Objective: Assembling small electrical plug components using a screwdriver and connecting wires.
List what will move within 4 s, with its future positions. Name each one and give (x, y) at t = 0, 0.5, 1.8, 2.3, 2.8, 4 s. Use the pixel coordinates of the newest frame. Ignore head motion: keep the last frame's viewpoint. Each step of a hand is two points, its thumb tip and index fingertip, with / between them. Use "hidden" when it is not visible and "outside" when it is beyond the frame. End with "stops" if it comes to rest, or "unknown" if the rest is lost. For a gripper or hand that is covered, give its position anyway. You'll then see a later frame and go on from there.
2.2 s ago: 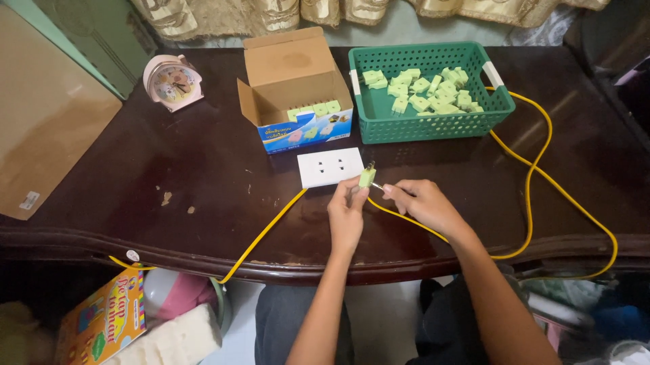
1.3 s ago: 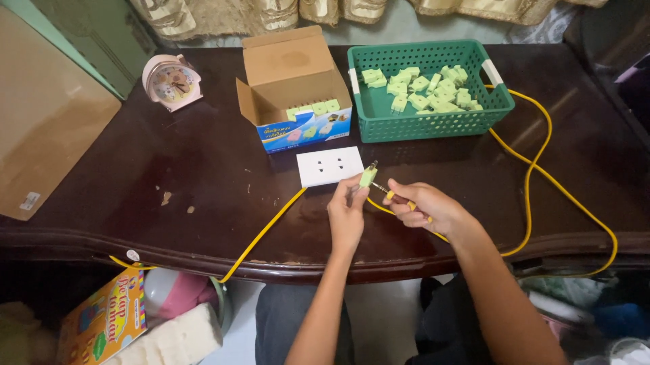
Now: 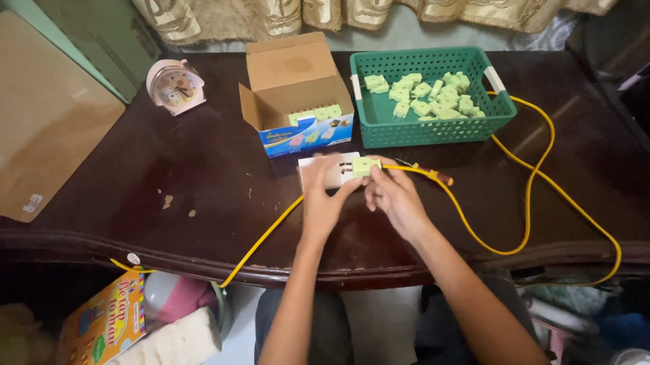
light green electrical plug: (366, 166) (360, 166) (351, 165) stops
long yellow cable: (529, 193) (511, 193) (497, 193) stops
left hand: (363, 180)/(342, 155) (362, 190)/(313, 157) stops
right hand: (373, 167)/(366, 159) (360, 169)/(361, 162) (348, 174)/(352, 162) stops

